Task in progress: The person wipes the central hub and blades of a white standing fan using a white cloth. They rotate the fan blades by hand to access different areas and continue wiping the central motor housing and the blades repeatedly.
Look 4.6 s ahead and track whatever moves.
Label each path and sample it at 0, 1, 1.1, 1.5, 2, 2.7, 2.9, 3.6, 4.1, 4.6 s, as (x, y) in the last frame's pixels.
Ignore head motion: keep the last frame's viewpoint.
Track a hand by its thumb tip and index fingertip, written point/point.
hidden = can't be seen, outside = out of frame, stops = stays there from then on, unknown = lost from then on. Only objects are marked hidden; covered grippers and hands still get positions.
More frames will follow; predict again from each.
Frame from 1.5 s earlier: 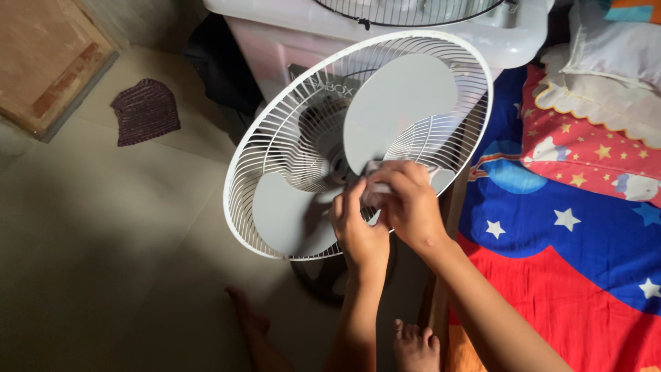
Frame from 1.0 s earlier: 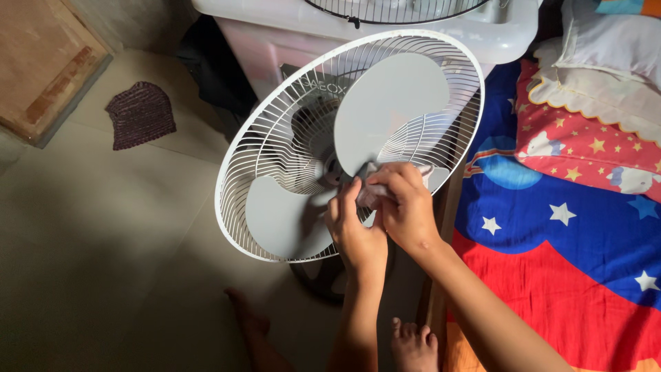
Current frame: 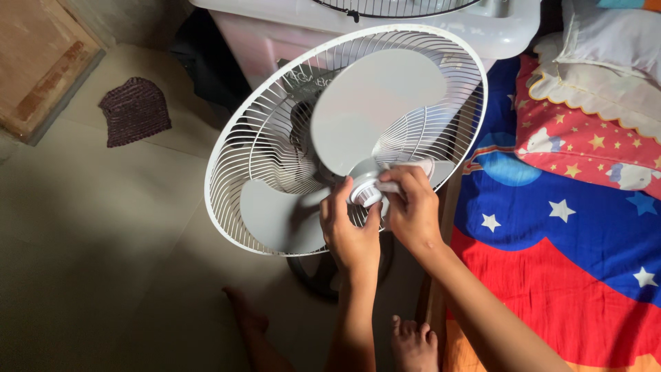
white cleaning cloth: (393, 186) (403, 197) (405, 198) (391, 182) (395, 187) (376, 180) (401, 178) (367, 171) (379, 167) (374, 177)
left hand: (378, 205)/(350, 180) (372, 209)/(338, 197) (372, 210)/(337, 196) (377, 203)/(359, 164) (377, 203)/(355, 168) (374, 203)/(354, 170) (378, 206)/(357, 170) (372, 197)/(352, 174) (372, 206)/(360, 169) (370, 205)/(360, 169)
right hand: (390, 192)/(384, 178) (405, 198)/(413, 182) (410, 195)/(414, 180) (383, 184)/(387, 161) (388, 184)/(394, 167) (377, 184)/(378, 164) (391, 174)/(391, 162) (367, 184)/(372, 160) (384, 171)/(386, 159) (382, 178)/(381, 166)

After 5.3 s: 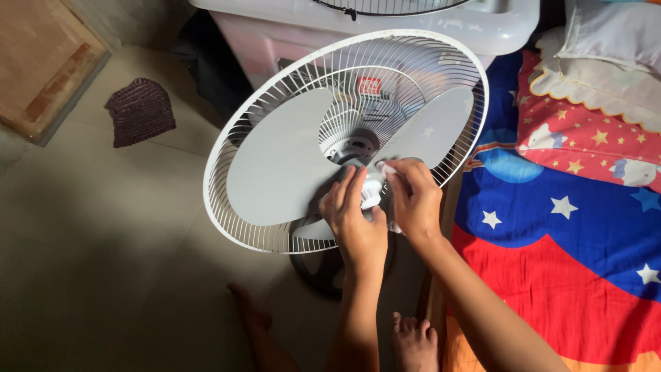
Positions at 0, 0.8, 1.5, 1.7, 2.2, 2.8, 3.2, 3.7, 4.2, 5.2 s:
white cleaning cloth: (388, 174) (374, 194) (380, 198) (378, 193) (400, 206) (383, 191) (397, 197) (397, 220) (384, 193) (364, 197)
left hand: (375, 209)/(363, 170) (372, 208)/(364, 172) (371, 211)/(362, 174) (372, 208)/(363, 172) (374, 211)/(363, 172) (375, 210)/(365, 172) (378, 208)/(363, 172) (374, 208)/(361, 172) (377, 209)/(362, 175) (376, 206)/(347, 186)
right hand: (391, 175)/(391, 163) (382, 195)/(378, 183) (385, 197)/(382, 183) (380, 189)/(385, 177) (380, 200)/(385, 185) (381, 186)/(389, 174) (395, 179)/(398, 169) (395, 209)/(387, 201) (385, 192)/(385, 185) (377, 194)/(374, 185)

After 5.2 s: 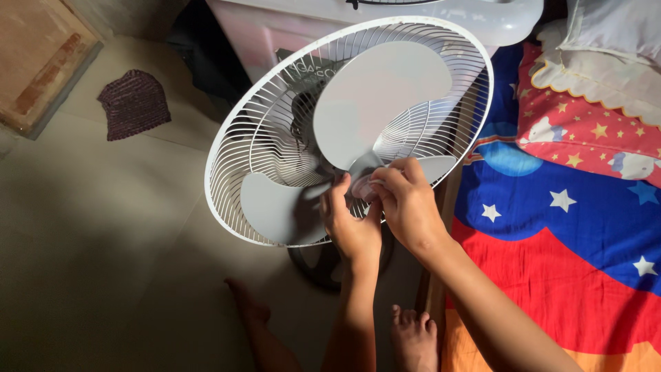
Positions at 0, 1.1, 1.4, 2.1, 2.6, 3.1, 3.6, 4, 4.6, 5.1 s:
white cleaning cloth: (366, 187) (365, 186) (365, 184) (368, 183) (395, 205) (400, 215) (396, 221) (396, 203) (396, 207) (373, 183)
right hand: (378, 184)/(376, 175) (380, 189)/(375, 179) (374, 178)/(370, 170) (384, 170)/(385, 160) (382, 182)/(385, 169) (385, 177)/(388, 177) (385, 180)/(387, 185) (387, 171)/(396, 170) (380, 177)/(387, 172) (377, 174)/(388, 165)

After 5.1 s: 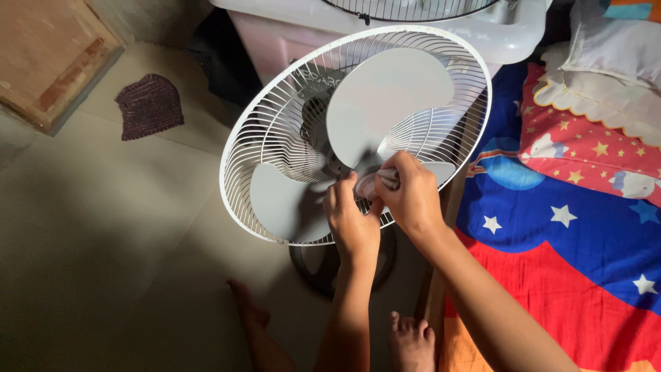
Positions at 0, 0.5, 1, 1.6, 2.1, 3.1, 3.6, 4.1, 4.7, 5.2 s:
white cleaning cloth: (376, 184) (403, 206) (396, 214) (384, 192) (377, 181) (392, 205) (400, 223) (396, 213) (399, 220) (396, 181)
right hand: (380, 176)/(391, 167) (416, 170)/(413, 172) (389, 187)/(388, 183) (381, 181)/(386, 178) (378, 178)/(387, 166) (377, 179)/(381, 176) (386, 193)/(391, 193) (386, 181)/(391, 183) (390, 185)/(388, 188) (386, 180)/(397, 172)

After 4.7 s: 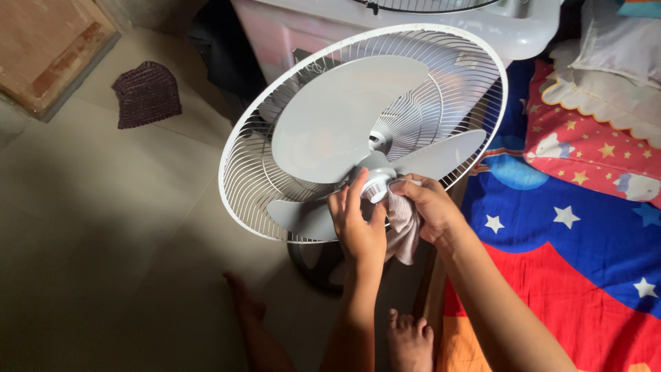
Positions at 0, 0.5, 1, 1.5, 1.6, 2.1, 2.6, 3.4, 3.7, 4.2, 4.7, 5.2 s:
white cleaning cloth: (403, 221) (402, 181) (399, 213) (403, 214) (401, 214) (401, 208) (374, 181) (400, 205) (397, 202) (382, 216) (371, 225) (392, 191)
gray three-blade fan rotor: (374, 175) (372, 175) (373, 177) (374, 175) (374, 175) (369, 176) (366, 172) (364, 172) (362, 171) (364, 171) (361, 167) (364, 160)
left hand: (385, 205)/(365, 172) (385, 200)/(364, 170) (388, 200)/(357, 175) (383, 201)/(350, 180) (381, 202)/(351, 178) (377, 202)/(369, 163) (380, 194)/(365, 158) (382, 195)/(364, 159) (378, 192)/(362, 159) (357, 186)/(361, 165) (381, 172)/(364, 157) (358, 156)/(352, 153)
right hand: (395, 185)/(392, 188) (391, 180)/(402, 172) (399, 181)/(403, 182) (401, 184)/(402, 184) (395, 185)/(395, 185) (387, 178)/(391, 177) (387, 173)/(396, 168) (382, 171)/(385, 168) (382, 168)/(384, 169) (387, 172)/(385, 177) (382, 178)/(363, 182) (385, 160)/(391, 159)

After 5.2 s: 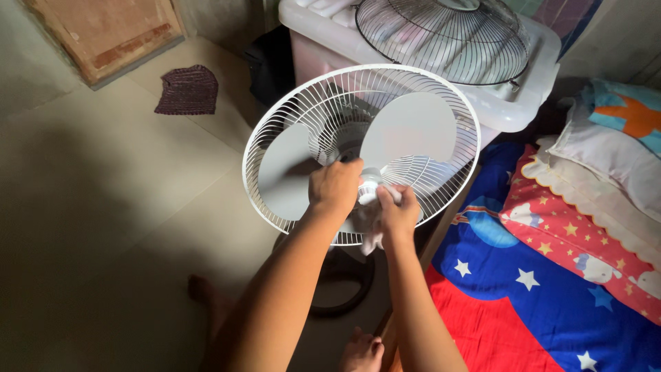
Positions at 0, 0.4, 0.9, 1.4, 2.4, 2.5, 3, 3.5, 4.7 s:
white cleaning cloth: (380, 217) (375, 183) (373, 184) (376, 199) (372, 205) (371, 204) (380, 200) (363, 206) (364, 220)
right hand: (380, 189)/(385, 190) (370, 179)/(378, 173) (368, 179)/(376, 173) (378, 181)/(385, 173) (375, 198)/(379, 188) (371, 196)/(376, 186) (367, 191)/(380, 195) (368, 201)/(377, 188) (377, 197)/(381, 191)

